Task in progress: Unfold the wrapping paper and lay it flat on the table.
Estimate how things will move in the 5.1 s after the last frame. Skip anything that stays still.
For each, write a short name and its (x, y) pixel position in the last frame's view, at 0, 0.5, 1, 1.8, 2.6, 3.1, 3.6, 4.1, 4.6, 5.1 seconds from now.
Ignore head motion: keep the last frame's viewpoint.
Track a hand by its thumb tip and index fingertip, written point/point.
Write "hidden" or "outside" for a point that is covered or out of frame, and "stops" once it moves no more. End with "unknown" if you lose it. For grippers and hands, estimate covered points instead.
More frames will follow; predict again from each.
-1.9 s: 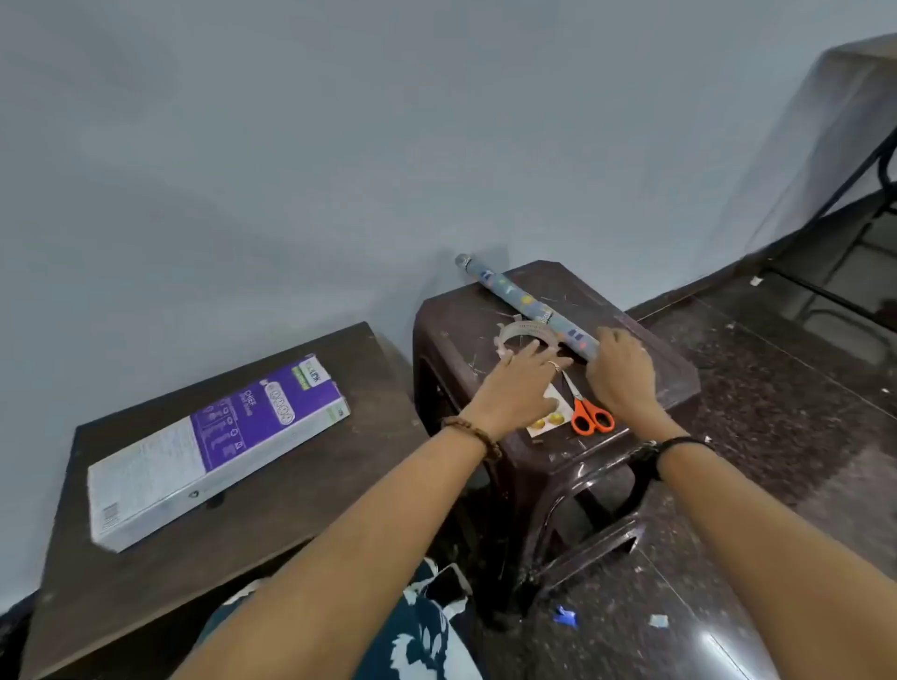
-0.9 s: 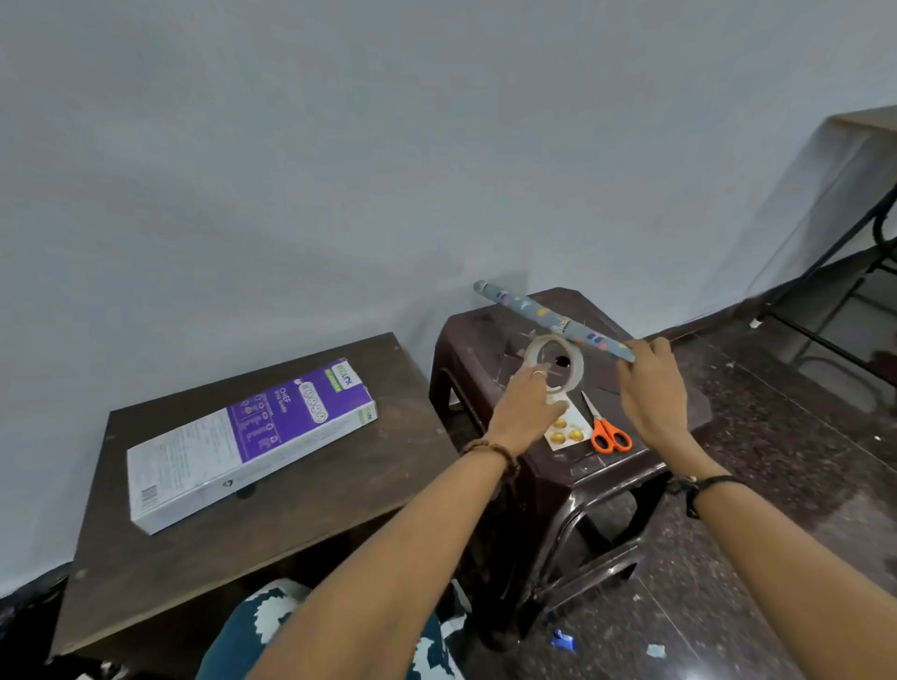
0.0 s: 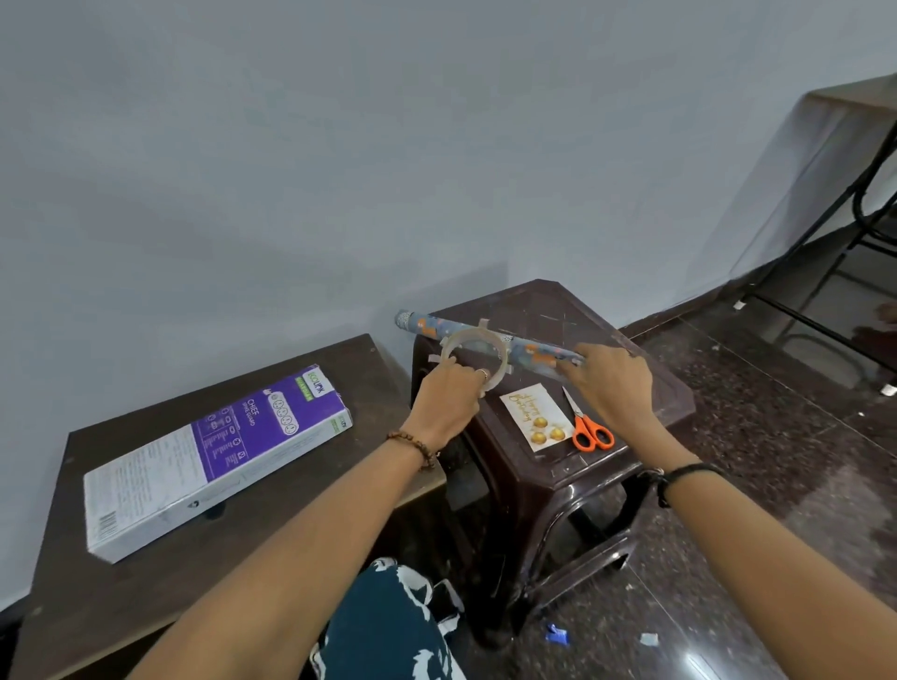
blue patterned wrapping paper: (505, 345) (576, 328) (535, 320) (338, 362) (312, 380) (339, 408) (348, 405) (333, 393) (293, 389) (282, 394)
roll of clear tape: (474, 358) (485, 372) (501, 368) (486, 380) stops
left hand: (472, 376)/(481, 376) (490, 393)/(487, 400) (507, 387)/(509, 393) (355, 364)/(351, 358) (340, 392)/(321, 378) (363, 404)/(347, 400) (385, 401)/(340, 391) (330, 385)/(372, 381) (291, 400)/(336, 397) (283, 401)/(326, 400)
right hand: (567, 357)/(583, 376) (594, 340)/(608, 369) (579, 346)/(603, 384) (389, 391)/(403, 354) (374, 381)/(365, 381) (378, 414)/(373, 409) (391, 412)/(387, 412) (392, 397)/(375, 400) (363, 413)/(357, 412) (343, 431)/(353, 429)

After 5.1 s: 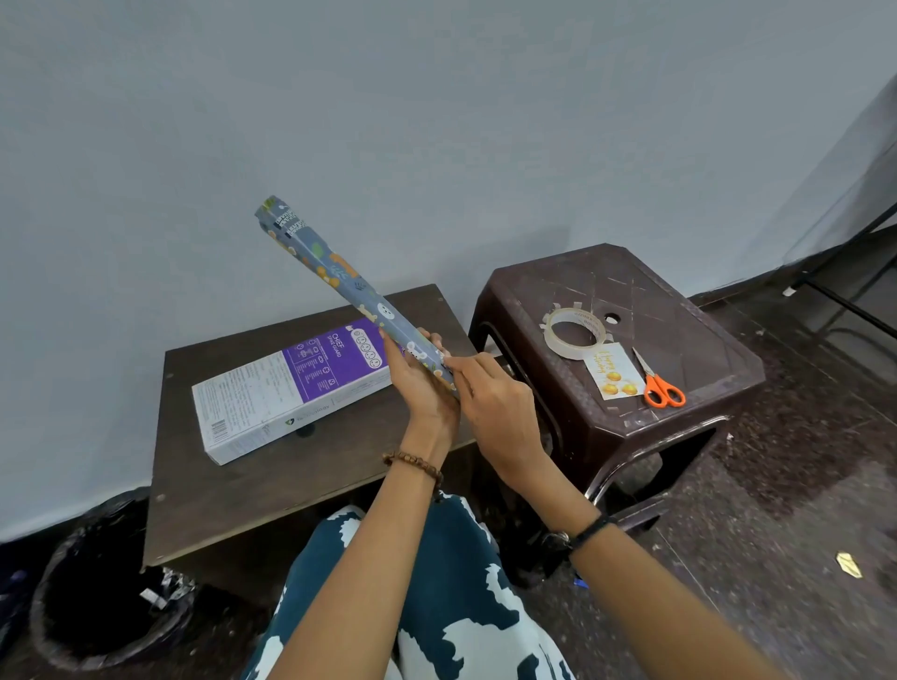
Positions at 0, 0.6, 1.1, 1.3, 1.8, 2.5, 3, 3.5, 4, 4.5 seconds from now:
blue patterned wrapping paper: (392, 322) (389, 330) (377, 342) (382, 338) (392, 344) (383, 352) (356, 379) (296, 429) (230, 433) (278, 431)
purple and white box: (301, 384) (301, 384) (301, 384) (301, 384) (301, 384) (301, 384) (301, 384) (301, 384) (317, 371) (388, 258)
left hand: (389, 331)/(427, 333) (391, 335)/(430, 342) (370, 340)/(406, 336) (380, 340)/(414, 341) (395, 345)/(428, 352) (383, 350)/(419, 357) (399, 378)/(358, 376) (300, 420)/(265, 407) (223, 424)/(186, 409) (263, 402)/(254, 390)
right hand: (455, 359)/(454, 362) (456, 371)/(456, 371) (569, 340)/(558, 337) (582, 340)/(570, 341) (571, 342)/(571, 339) (568, 338)/(571, 285) (412, 365)/(423, 332) (339, 384)/(338, 390) (382, 345)/(414, 341) (446, 227)/(489, 221)

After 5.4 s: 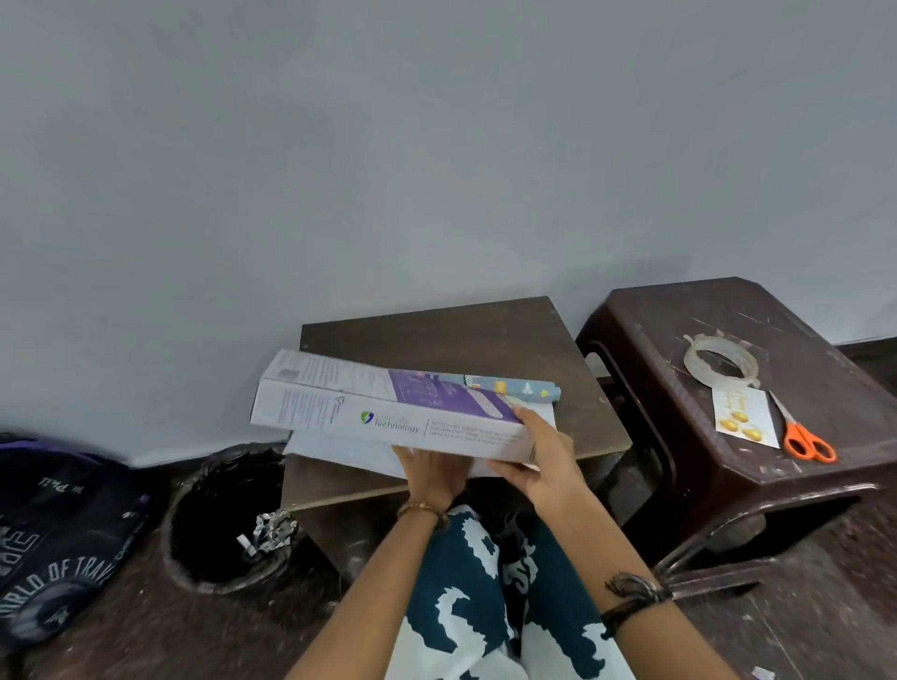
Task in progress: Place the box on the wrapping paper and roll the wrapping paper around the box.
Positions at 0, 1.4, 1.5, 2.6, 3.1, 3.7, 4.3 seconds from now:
blue patterned wrapping paper: (421, 451) (426, 430) (425, 433) (413, 464) (428, 464) (428, 479) (462, 528)
purple and white box: (399, 407) (440, 339) (409, 339) (433, 410) (427, 407) (428, 423) (434, 432)
left hand: (475, 447)/(451, 410) (502, 461)/(448, 419) unknown
right hand: (506, 408)/(527, 422) (455, 386)/(473, 310) (436, 448)/(407, 407) (536, 414)/(546, 424) (461, 426)/(485, 360) (467, 448)/(447, 398) (483, 458)/(461, 411)

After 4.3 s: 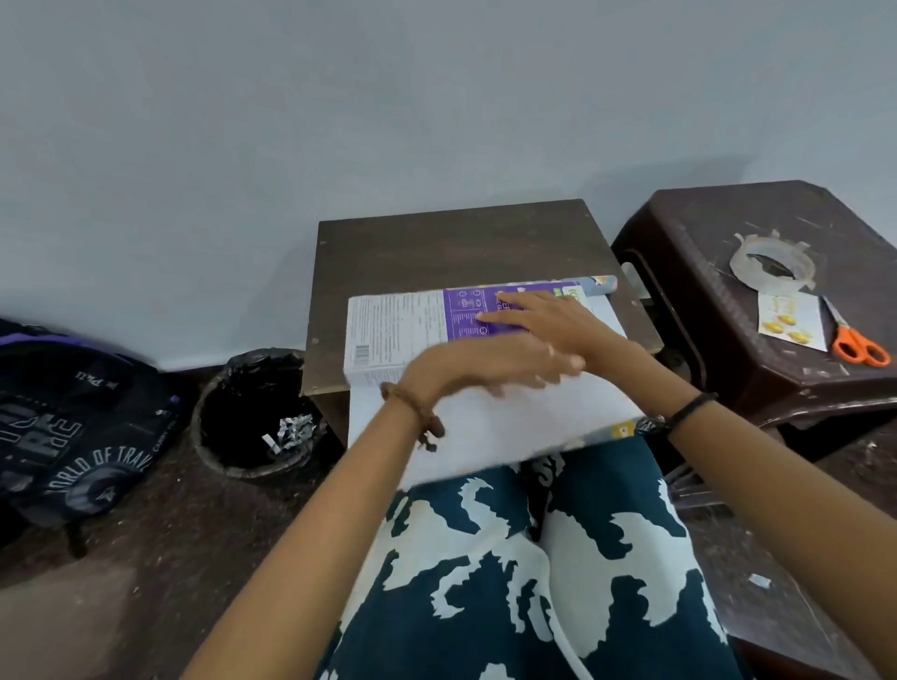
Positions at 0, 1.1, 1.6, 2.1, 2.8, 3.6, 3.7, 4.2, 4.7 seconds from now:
blue patterned wrapping paper: (484, 407) (494, 392) (495, 379) (489, 350) (482, 365) (482, 367) (481, 368) (479, 376) (502, 381)
purple and white box: (455, 325) (465, 344) (465, 333) (461, 301) (470, 302) (471, 305) (470, 304) (474, 301) (478, 303)
left hand: (573, 363)/(567, 370) (475, 283)/(469, 275) (503, 298)/(497, 285) (519, 365)/(518, 319) (558, 448)/(533, 378) (502, 446)/(516, 410) (503, 422)/(528, 382) (504, 445)/(532, 407) (530, 380)/(515, 365)
right hand: (507, 351)/(485, 303) (492, 288)/(488, 282) (504, 273)/(499, 271) (498, 251)/(505, 248) (472, 330)/(476, 276) (481, 331)/(473, 280) (480, 332)/(473, 280) (489, 331)/(480, 280) (484, 301)/(488, 273)

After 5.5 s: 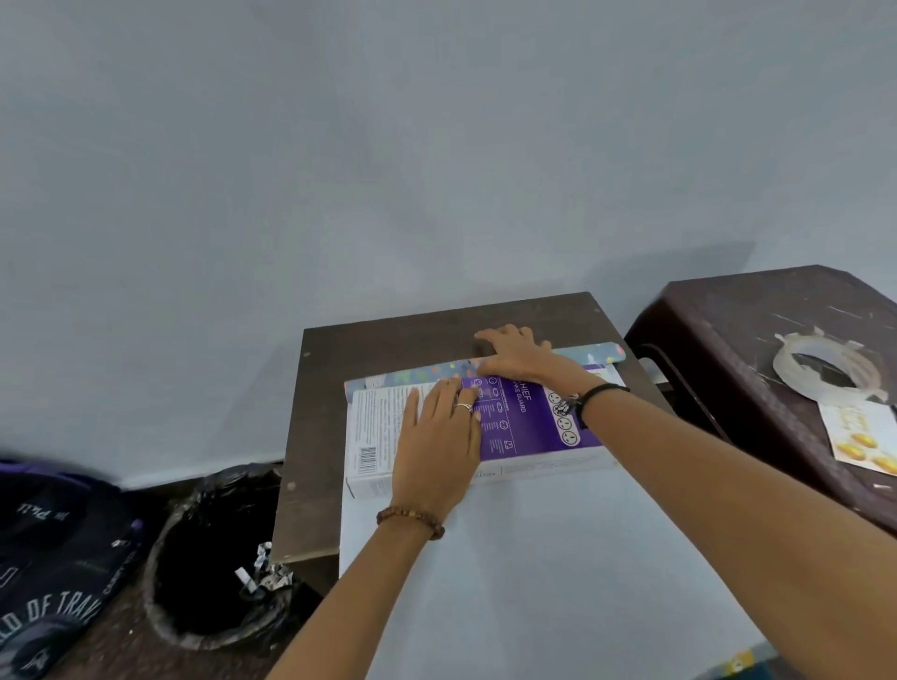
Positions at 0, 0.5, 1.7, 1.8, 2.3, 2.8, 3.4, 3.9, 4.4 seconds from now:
blue patterned wrapping paper: (519, 512) (513, 501) (517, 537) (528, 535) (518, 514) (512, 511) (511, 513) (503, 504) (498, 492)
purple and white box: (479, 428) (481, 426) (487, 437) (486, 440) (491, 427) (488, 423) (500, 425) (496, 418) (493, 412)
left hand: (492, 427)/(472, 378) (487, 417)/(470, 375) (504, 472)/(500, 456) (515, 493)/(513, 480) (471, 530)/(482, 481) (373, 431)/(338, 430) (357, 404)/(354, 418) (368, 410)/(356, 417) (425, 461)/(331, 412)
right hand: (475, 371)/(477, 334) (497, 345)/(481, 322) (512, 419)/(503, 378) (518, 455)/(514, 390) (514, 460)/(513, 422) (510, 425)/(496, 384) (522, 432)/(507, 394) (530, 436)/(516, 399) (524, 418)/(508, 390)

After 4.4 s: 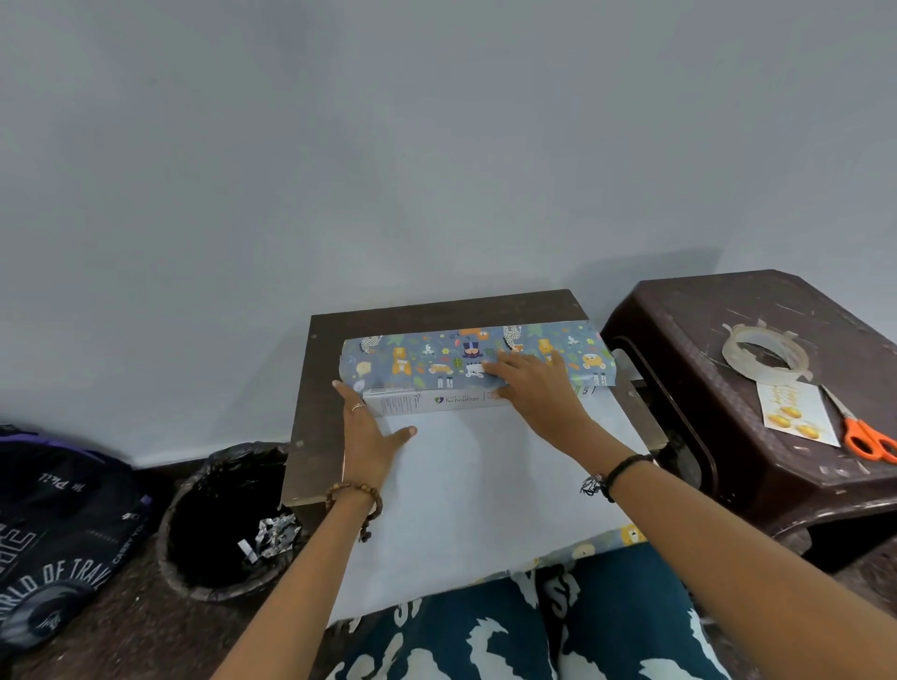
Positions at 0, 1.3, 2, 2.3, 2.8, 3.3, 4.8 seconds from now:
blue patterned wrapping paper: (476, 446) (478, 444) (476, 476) (478, 472) (480, 484) stops
purple and white box: (476, 387) (478, 389) (473, 419) (472, 417) (473, 418) (475, 429) (474, 448)
left hand: (416, 427)/(335, 383) (525, 536)/(510, 537) (538, 581)/(506, 582) (540, 595)/(511, 583) (538, 537)/(528, 526) (505, 521)/(508, 475) (501, 525)/(510, 465)
right hand: (503, 393)/(491, 368) (509, 377)/(491, 369) (488, 419)/(493, 392) (487, 413)/(497, 399) (490, 418)/(491, 385) (517, 420)/(504, 415) (520, 435)/(490, 422)

